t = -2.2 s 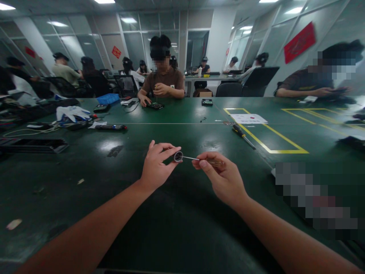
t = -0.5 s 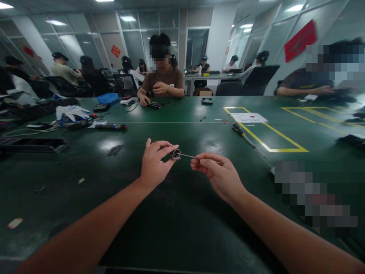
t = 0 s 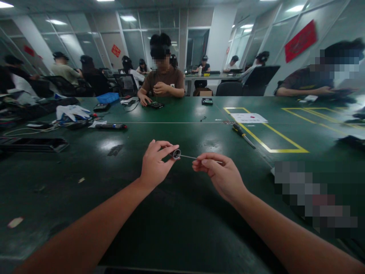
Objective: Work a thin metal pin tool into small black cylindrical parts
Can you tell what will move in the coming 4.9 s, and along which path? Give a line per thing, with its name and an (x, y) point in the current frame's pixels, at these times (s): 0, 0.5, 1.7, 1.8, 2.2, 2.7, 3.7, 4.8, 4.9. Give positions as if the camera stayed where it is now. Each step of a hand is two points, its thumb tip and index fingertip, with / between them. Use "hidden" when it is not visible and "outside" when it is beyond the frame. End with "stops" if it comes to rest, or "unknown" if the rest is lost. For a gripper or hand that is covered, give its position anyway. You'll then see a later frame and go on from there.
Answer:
thin metal pin tool with amber handle: (200, 159) (199, 162) (200, 165) (200, 165) (200, 166) (200, 166) (201, 166) (201, 170) (202, 169)
right hand: (200, 160)/(196, 159) (198, 163)/(193, 164) (196, 166)/(191, 166) (197, 166)/(191, 166) (197, 167)/(191, 167) (197, 167)/(190, 167) (199, 168)/(193, 169) (198, 170)/(192, 172) (199, 170)/(193, 172)

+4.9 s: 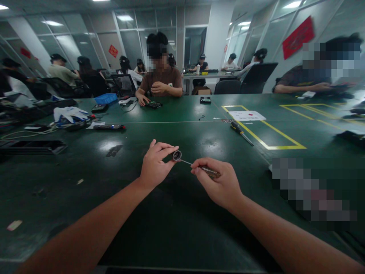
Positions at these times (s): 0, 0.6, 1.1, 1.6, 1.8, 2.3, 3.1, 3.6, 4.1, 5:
small black cylinder with silver rim: (177, 156) (177, 155) (174, 154) (168, 156) (172, 154) stops
thin metal pin tool with amber handle: (200, 167) (199, 167) (193, 173) (202, 154) (204, 158) (197, 160) (194, 164) (195, 161) (194, 162) (196, 160)
left hand: (179, 157)/(179, 148) (180, 158)/(178, 148) (177, 156)/(171, 150) (181, 159)/(171, 152) (177, 158)/(176, 149) (178, 159)/(179, 154) (177, 157)/(177, 154) stops
right hand: (196, 168)/(191, 170) (197, 167)/(191, 169) (191, 177)/(181, 176) (201, 157)/(203, 154) (204, 153)/(202, 154) (196, 162)/(193, 159) (193, 167)/(187, 162) (195, 161)/(191, 158) (193, 165)/(187, 161) (192, 160)/(188, 156)

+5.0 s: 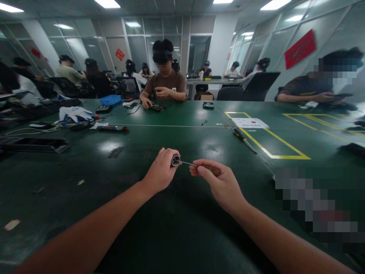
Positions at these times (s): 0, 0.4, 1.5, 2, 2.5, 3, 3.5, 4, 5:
thin metal pin tool with amber handle: (200, 167) (198, 167) (199, 165) (199, 166) (196, 170) (197, 172) (197, 174) stops
right hand: (196, 167)/(192, 163) (195, 169)/(191, 166) (200, 166)/(196, 164) (199, 166)/(195, 163) (193, 171)/(189, 164) (192, 171)/(186, 170) (193, 173)/(184, 172) (194, 174)/(184, 173) (192, 172)/(187, 179)

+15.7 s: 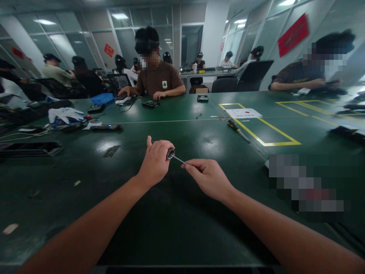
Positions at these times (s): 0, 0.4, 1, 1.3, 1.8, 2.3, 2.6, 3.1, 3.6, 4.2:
thin metal pin tool with amber handle: (189, 166) (189, 166) (189, 166) (189, 166) (189, 167) (189, 166) (189, 167) (197, 146) (191, 164) (189, 167)
right hand: (186, 165)/(182, 173) (186, 165)/(183, 174) (185, 166)/(181, 174) (185, 165)/(183, 175) (184, 166)/(183, 177) (185, 165)/(182, 174) (185, 166)/(181, 175) (194, 156)/(193, 149) (189, 166)/(183, 160) (186, 168)/(178, 164)

